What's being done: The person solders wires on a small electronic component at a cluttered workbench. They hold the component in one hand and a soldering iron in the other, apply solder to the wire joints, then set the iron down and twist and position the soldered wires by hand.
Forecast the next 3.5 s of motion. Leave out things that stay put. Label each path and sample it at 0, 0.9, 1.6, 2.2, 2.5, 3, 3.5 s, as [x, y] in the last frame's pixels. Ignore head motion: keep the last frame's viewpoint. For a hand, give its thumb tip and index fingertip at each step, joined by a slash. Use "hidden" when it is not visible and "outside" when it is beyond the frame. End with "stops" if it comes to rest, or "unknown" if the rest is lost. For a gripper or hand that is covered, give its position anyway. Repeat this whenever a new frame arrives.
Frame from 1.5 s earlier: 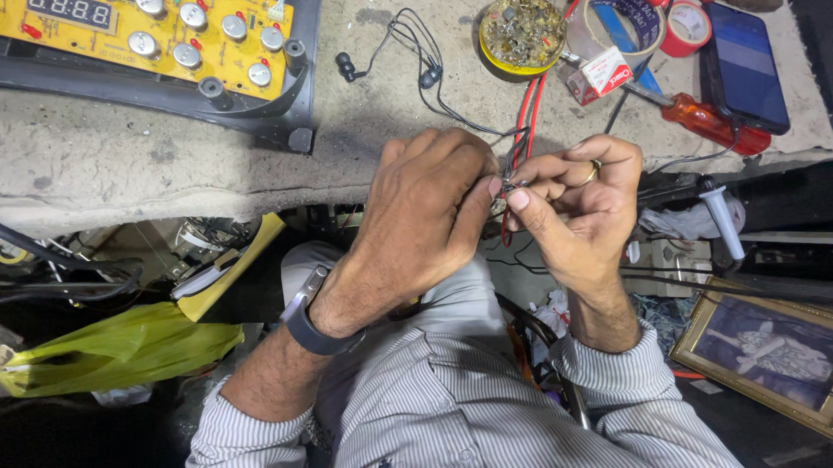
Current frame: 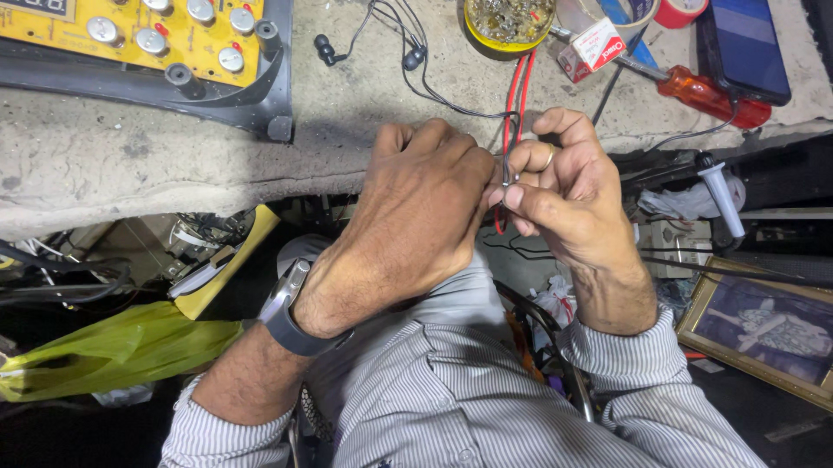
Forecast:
black wired earphones: [510, 133] [515, 139] [514, 142] [515, 142] [511, 148] [510, 158] [474, 170]
left hand: [483, 201]/[479, 183] [488, 200]/[491, 171] [491, 206]/[482, 191] [482, 218]/[478, 196] [489, 221]/[483, 202] [482, 226]/[471, 212] [429, 221]/[418, 208]
right hand: [515, 191]/[535, 123] [526, 186]/[528, 127] [519, 190]/[536, 129] [522, 185]/[532, 126] [521, 193]/[531, 131] [520, 203]/[524, 139] [571, 124]/[590, 107]

